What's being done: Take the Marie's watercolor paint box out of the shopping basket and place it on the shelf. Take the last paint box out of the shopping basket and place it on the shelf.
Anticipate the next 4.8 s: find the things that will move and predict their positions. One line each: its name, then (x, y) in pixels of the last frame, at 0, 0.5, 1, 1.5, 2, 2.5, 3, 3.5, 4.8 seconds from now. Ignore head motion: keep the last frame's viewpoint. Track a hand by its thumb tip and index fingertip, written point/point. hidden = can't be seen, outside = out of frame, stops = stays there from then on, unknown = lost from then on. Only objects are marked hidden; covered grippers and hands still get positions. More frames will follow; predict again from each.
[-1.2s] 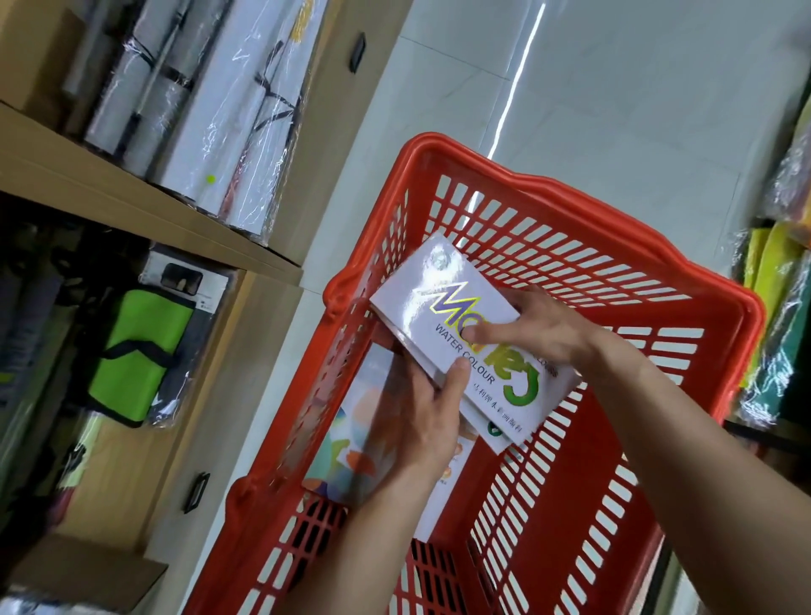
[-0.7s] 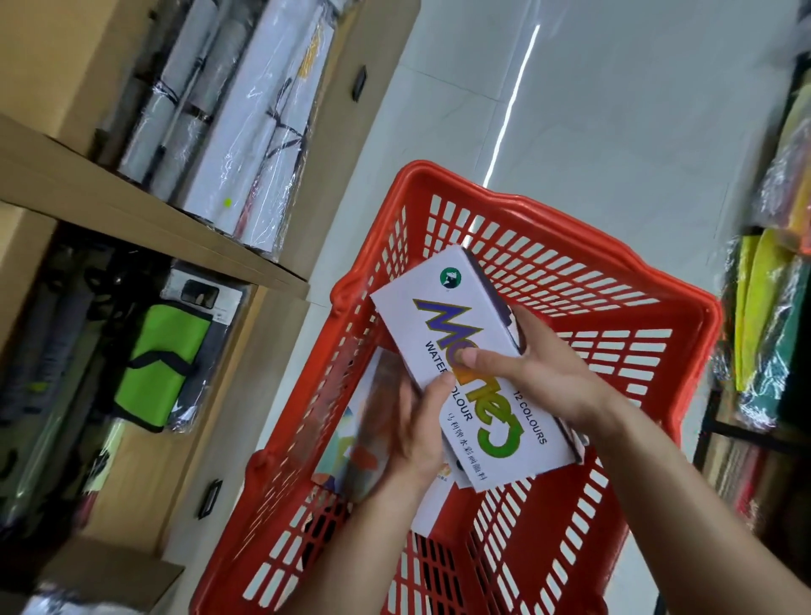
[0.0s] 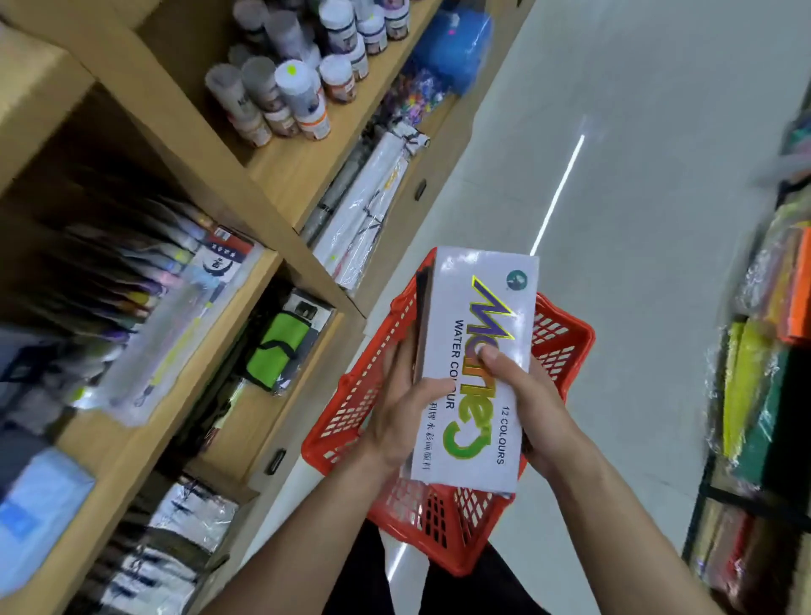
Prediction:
stack of white Marie's watercolor boxes: (474, 370) (156, 462) hidden outside outside outside outside outside hidden
left hand: (449, 380)/(439, 332) (38, 592)/(30, 405) unknown
right hand: (477, 357)/(466, 336) (162, 514)/(173, 386) unknown

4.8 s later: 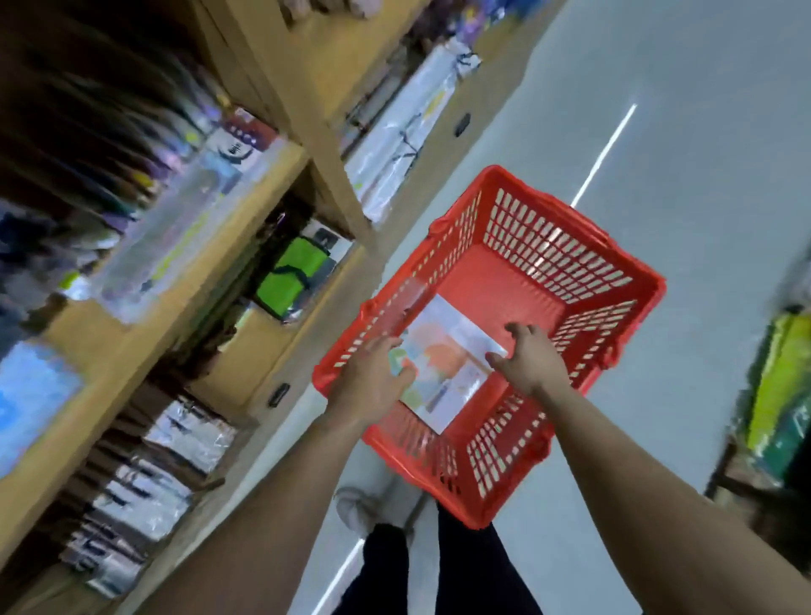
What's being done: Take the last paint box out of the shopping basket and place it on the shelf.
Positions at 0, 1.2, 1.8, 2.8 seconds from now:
paint box with colorful abstract cover: (441, 361) (430, 361) outside outside
left hand: (411, 367)/(401, 344) (363, 371)/(346, 356) unknown
right hand: (487, 356)/(509, 331) (430, 247)/(490, 283) unknown

